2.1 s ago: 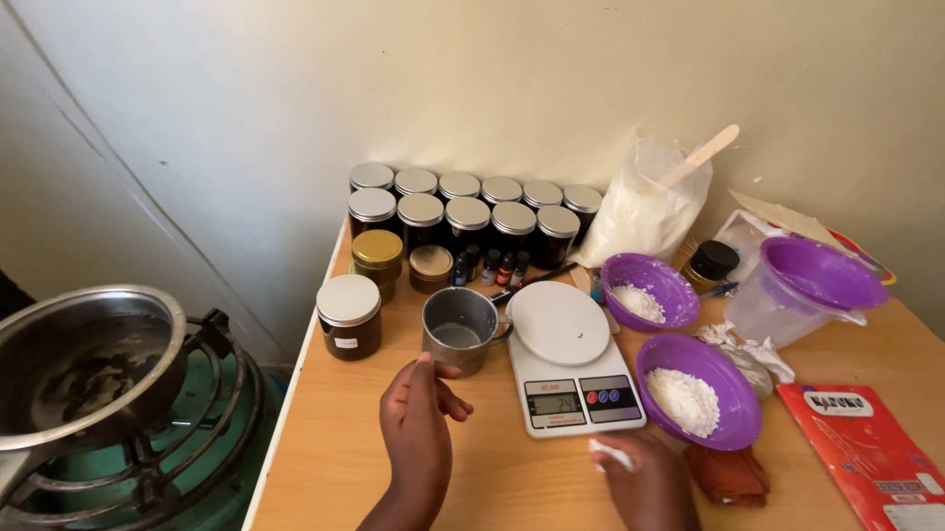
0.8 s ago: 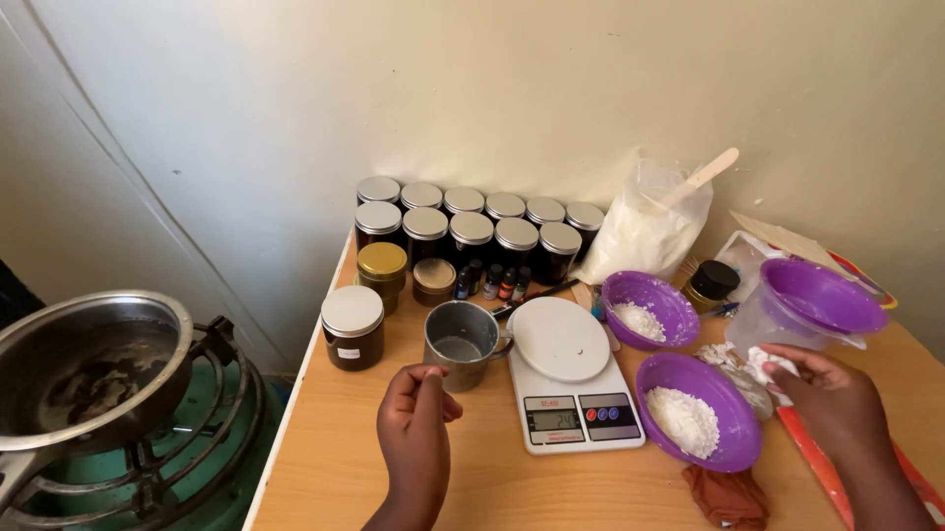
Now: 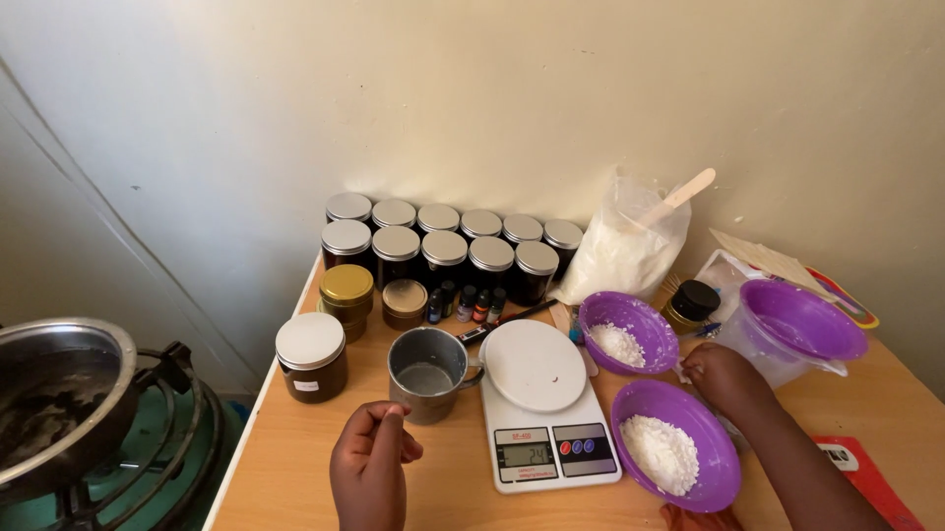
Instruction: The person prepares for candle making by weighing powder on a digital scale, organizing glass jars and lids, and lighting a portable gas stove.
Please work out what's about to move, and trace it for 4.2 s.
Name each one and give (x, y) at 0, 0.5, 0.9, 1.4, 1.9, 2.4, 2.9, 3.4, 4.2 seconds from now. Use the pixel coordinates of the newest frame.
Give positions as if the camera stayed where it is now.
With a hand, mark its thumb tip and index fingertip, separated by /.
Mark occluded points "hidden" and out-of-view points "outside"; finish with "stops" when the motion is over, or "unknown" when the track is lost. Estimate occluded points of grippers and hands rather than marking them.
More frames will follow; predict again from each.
small black tin: (690, 308) (690, 308) (684, 304) (687, 292) (570, 382) (468, 449) stops
black tin lid: (698, 295) (698, 295) (696, 292) (692, 286) (572, 366) (489, 446) stops
left hand: (392, 411)/(410, 415) (401, 414)/(409, 410) (425, 412)/(446, 462) (429, 422)/(447, 460) (455, 427)/(478, 439) (480, 448)/(472, 437) (478, 448)/(467, 451) (476, 441)/(468, 460) (470, 431)/(473, 450)
right hand: (687, 373)/(679, 379) (712, 358)/(690, 330) (691, 314)/(693, 293) (671, 295)/(702, 287) (553, 370)/(569, 347) (505, 424)/(500, 422) (502, 429)/(499, 458) (499, 428)/(492, 461) (497, 428)/(491, 460)

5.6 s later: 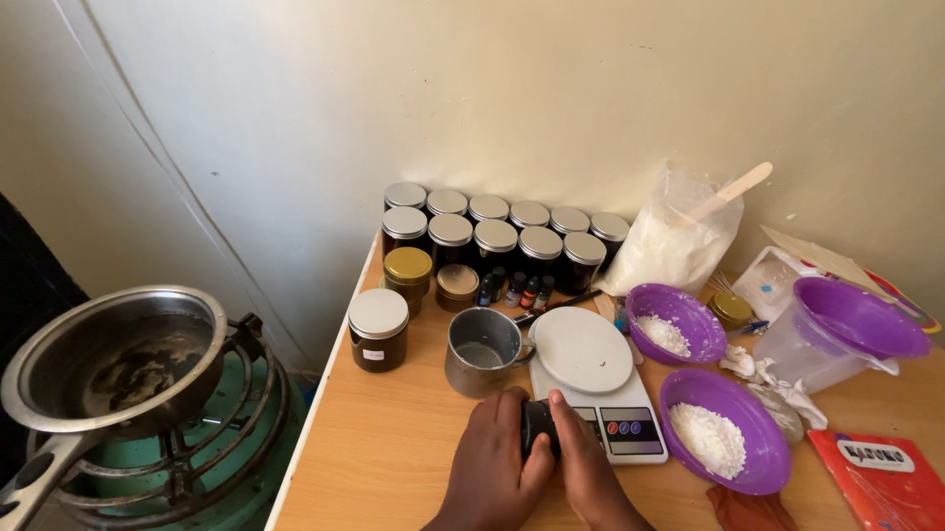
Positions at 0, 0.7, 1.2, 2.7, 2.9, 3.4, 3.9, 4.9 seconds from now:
small black tin: (532, 426) (526, 421) (522, 420) (514, 431) (492, 426) (456, 418) (438, 405) (426, 408)
black tin lid: (548, 423) (543, 418) (540, 417) (593, 413) (557, 429) (499, 452) (492, 472) (492, 472)
small gold tin: (727, 314) (727, 314) (727, 314) (727, 314) (727, 314) (727, 314) (727, 314) (723, 280)
gold tin lid: (731, 305) (731, 305) (731, 305) (731, 305) (731, 305) (731, 305) (731, 305) (726, 271)
left hand: (548, 437)/(532, 405) (534, 416)/(528, 412) (522, 404)/(523, 421) (500, 380)/(534, 417) (503, 400)/(502, 409) (441, 389)/(441, 416) (439, 377)/(419, 381) (516, 408)/(513, 406)
right hand: (557, 415)/(546, 397) (554, 404)/(548, 431) (551, 407)/(544, 435) (629, 379)/(564, 384) (570, 389)/(538, 410) (504, 436)/(499, 433) (673, 314)/(663, 313) (697, 284)/(748, 260)

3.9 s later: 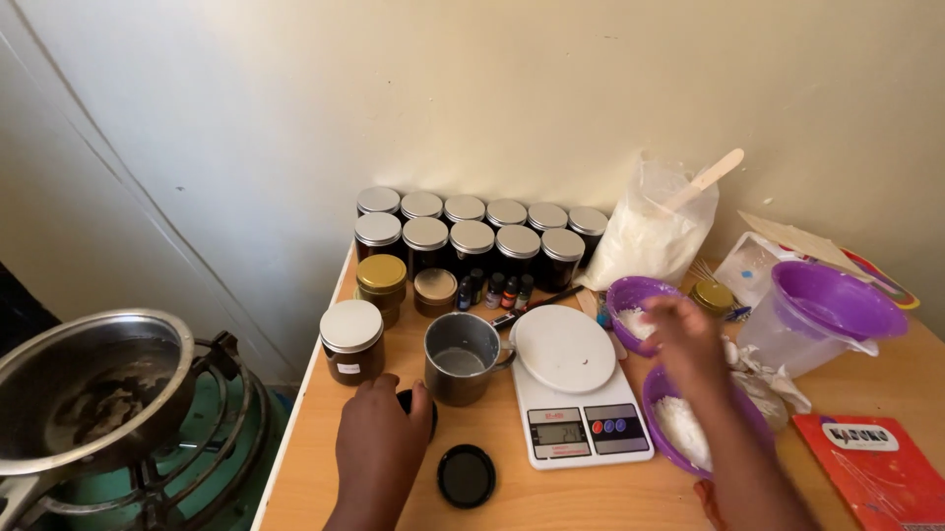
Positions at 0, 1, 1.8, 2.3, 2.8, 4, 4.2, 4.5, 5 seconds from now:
small gold tin: (709, 304) (699, 270) (502, 415) (507, 426) (504, 414) (482, 391) (465, 403) (358, 393) (358, 427)
gold tin lid: (713, 295) (701, 260) (521, 416) (527, 425) (536, 414) (563, 396) (564, 391) (523, 428) outside
left hand: (418, 386)/(399, 391) (494, 414)/(492, 413) (527, 453)/(502, 377) (533, 465)/(507, 392) (530, 457)/(493, 385) (451, 401)/(484, 363) (423, 403)/(468, 371) (321, 375)/(356, 367) (349, 388)/(345, 432)
right hand: (651, 308)/(643, 307) (673, 277)/(723, 249) (536, 396)/(512, 408) (534, 394)/(510, 409) (543, 392)/(527, 406) (601, 392)/(550, 355) (599, 381)/(548, 361) (548, 397)/(514, 407) (443, 499)/(428, 502)

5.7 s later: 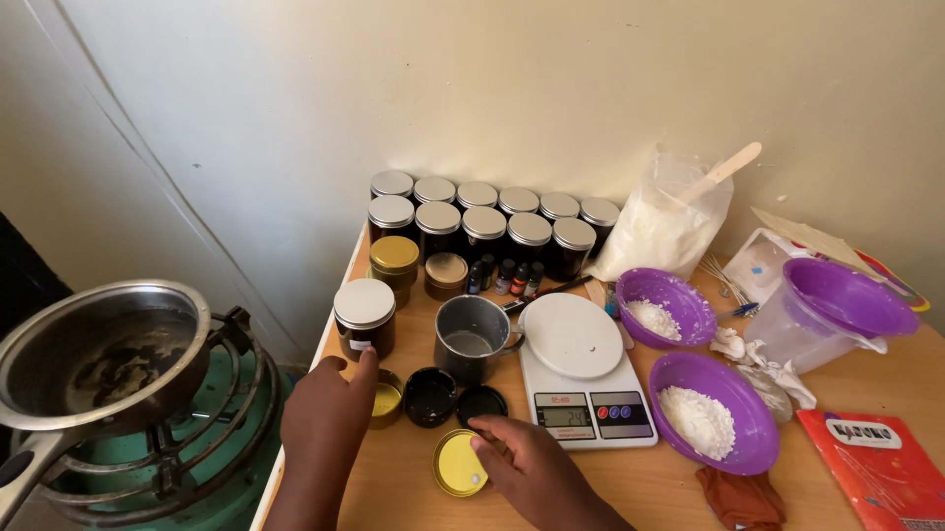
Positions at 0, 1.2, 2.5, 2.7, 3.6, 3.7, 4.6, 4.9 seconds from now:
white digital scale: (583, 370) (583, 374) (628, 299) (663, 301) (759, 370) (777, 380) hidden hidden
left hand: (368, 348)/(343, 369) (519, 397)/(539, 382) (586, 302)/(564, 284) (587, 293)/(598, 283) (720, 410)/(686, 350) (739, 417)/(699, 356) (817, 528)/(798, 487) (803, 514)/(798, 508)
right hand: (475, 441)/(467, 421) (573, 347)/(621, 339) (696, 290)/(684, 277) (736, 317)/(723, 280) (884, 402)/(836, 383) (901, 420)/(853, 397) unknown

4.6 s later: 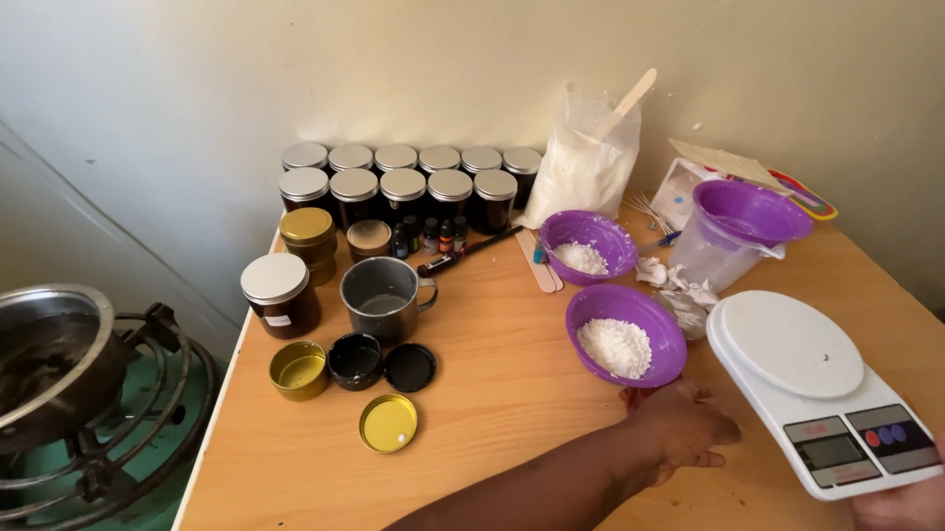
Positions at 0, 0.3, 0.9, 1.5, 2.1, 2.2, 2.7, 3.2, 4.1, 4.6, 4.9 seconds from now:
labelled amber jar with silver lid: (281, 296) (281, 296) (281, 296) (281, 296) (281, 296) (281, 296) (274, 294) (273, 300) (374, 257) (368, 256) (382, 258)
grey metal mug: (381, 299) (381, 299) (381, 299) (381, 299) (381, 299) (381, 299) (406, 296) (503, 250) (516, 250) stops
left hand: (732, 429)/(721, 396) (717, 418)/(716, 415) (678, 402)/(691, 397) (600, 374)/(621, 362) (210, 299)/(205, 287) (222, 306)/(198, 292) (310, 312)/(235, 290) (307, 315)/(242, 299) (401, 278)/(354, 255) (393, 277)/(333, 234) (402, 281)/(359, 238)

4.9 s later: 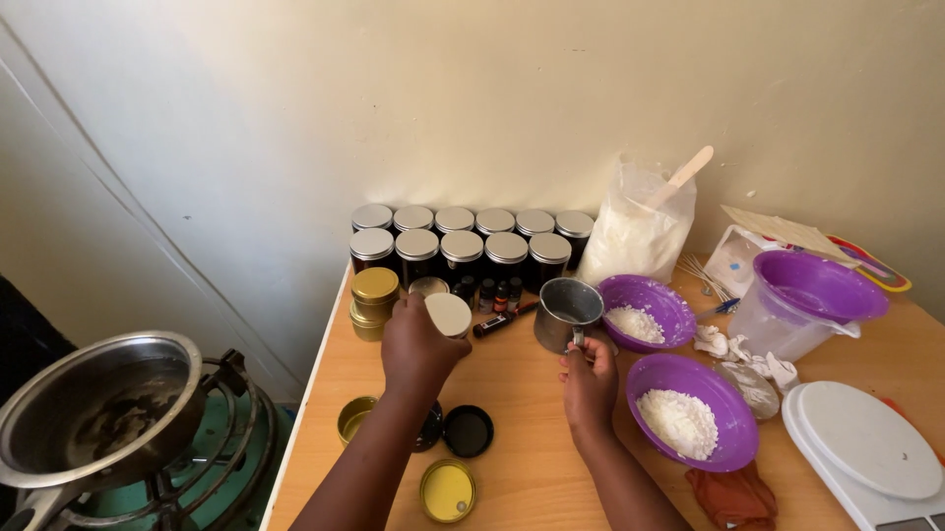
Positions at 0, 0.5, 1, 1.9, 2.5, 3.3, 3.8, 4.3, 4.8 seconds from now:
small black tin: (431, 428) (431, 428) (431, 428) (426, 427) (451, 336) stops
black tin lid: (468, 431) (468, 431) (468, 431) (468, 431) (496, 378) (528, 359) stops
small gold tin: (356, 422) (356, 422) (356, 422) (356, 422) (356, 422) (375, 423) (410, 352) stops
gold tin lid: (447, 491) (447, 491) (447, 491) (447, 491) (447, 491) (448, 488) (495, 384) (494, 375) (490, 371)
labelled amber jar with silver lid: (444, 322) (431, 221) (419, 214) (413, 219) stops
left hand: (462, 344)/(423, 302) (448, 231)/(402, 202) (440, 218)/(401, 203) (412, 472)/(444, 394) (457, 355)/(441, 325) (379, 448)/(365, 415) (432, 371)/(388, 335) (469, 360)/(434, 334) (492, 389)/(498, 396)
right hand: (572, 351)/(573, 343) (575, 349)/(575, 342) (577, 349)/(578, 344) (502, 391)/(498, 373) (491, 405)/(499, 354) (449, 523)/(417, 474) (490, 406)/(490, 363) (502, 383)/(501, 353) (508, 375)/(511, 393)

